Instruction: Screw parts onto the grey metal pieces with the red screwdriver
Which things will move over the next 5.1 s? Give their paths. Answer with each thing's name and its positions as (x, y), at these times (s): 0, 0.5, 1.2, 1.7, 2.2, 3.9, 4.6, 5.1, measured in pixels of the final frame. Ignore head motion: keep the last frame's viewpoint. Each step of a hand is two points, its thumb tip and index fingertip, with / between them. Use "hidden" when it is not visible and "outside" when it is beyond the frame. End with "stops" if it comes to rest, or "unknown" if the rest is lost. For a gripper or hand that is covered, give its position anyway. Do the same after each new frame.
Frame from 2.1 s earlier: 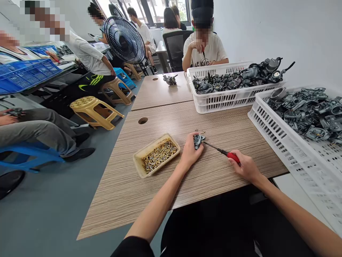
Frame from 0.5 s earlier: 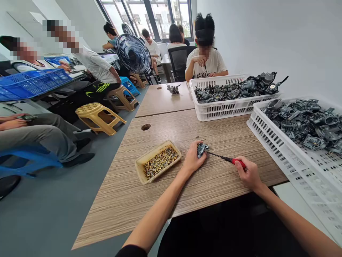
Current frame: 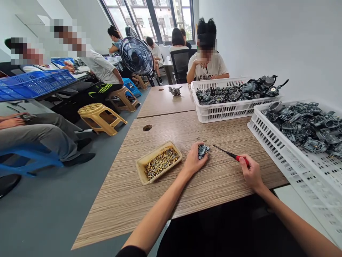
red-handled screwdriver: (232, 155) (231, 155) (229, 154) (217, 153) (224, 156) stops
grey metal piece: (203, 151) (203, 150) (204, 150) (200, 148) (209, 160) hidden hidden hidden
left hand: (206, 154)/(204, 144) (206, 153)/(204, 144) (207, 154)/(205, 145) (206, 149)/(201, 142) (203, 149)/(204, 146) (210, 161)/(208, 159) (210, 160)/(210, 161) (210, 160)/(211, 161)
right hand: (240, 157)/(238, 162) (237, 157)/(236, 161) (232, 159)/(233, 157) (219, 154)/(223, 145) (209, 149)/(208, 151) unknown

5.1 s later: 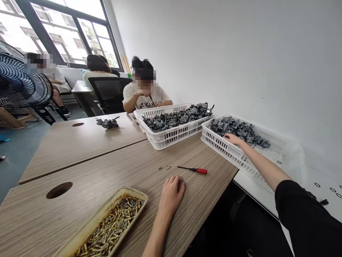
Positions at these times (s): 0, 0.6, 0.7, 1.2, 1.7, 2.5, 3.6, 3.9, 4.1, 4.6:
grey metal piece: hidden hidden hidden (230, 124) (189, 170) (182, 175) (181, 174) (178, 175) (178, 172) (184, 173)
left hand: (182, 182)/(183, 183) (182, 182)/(183, 183) (183, 182)/(183, 183) (182, 182)/(183, 182) (176, 175)/(179, 171) (175, 172)/(180, 172) (187, 178)/(179, 163) (183, 180)/(178, 165) (183, 180)/(177, 166) (182, 182)/(182, 164)
right hand: (221, 138)/(221, 138) (222, 141)/(222, 138) (222, 141)/(223, 138) (226, 125)/(226, 124) (189, 166)/(188, 162) (185, 177)/(181, 167) (188, 177)/(177, 166) (188, 177)/(175, 168) (190, 177)/(179, 164) (190, 176)/(184, 169)

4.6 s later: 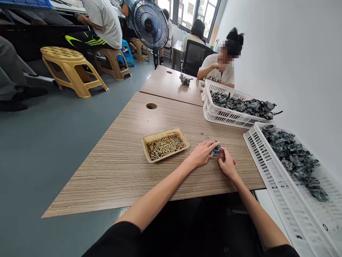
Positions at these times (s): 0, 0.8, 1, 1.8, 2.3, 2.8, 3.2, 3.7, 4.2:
red-handled screwdriver: (234, 162) (234, 162) (234, 162) (234, 162) (234, 162) (234, 162) (234, 162) (234, 162) (226, 155)
grey metal piece: (216, 151) (211, 147) (211, 147) (212, 151) (213, 151) (208, 149) stops
small brass screw: hidden hidden hidden (207, 137) (219, 134) (220, 152) (214, 153) hidden hidden
left hand: (211, 156)/(220, 144) (205, 152)/(213, 137) (208, 152)/(215, 143) (210, 155)/(216, 144) (208, 156)/(216, 144) (208, 154)/(211, 141) stops
right hand: (218, 157)/(217, 149) (218, 150)/(214, 144) (218, 138)/(214, 135) (209, 137)/(209, 137) (218, 135)/(219, 135) (219, 153)/(218, 154) (212, 154)/(211, 153) (210, 151)/(208, 152) (224, 160)/(224, 155)

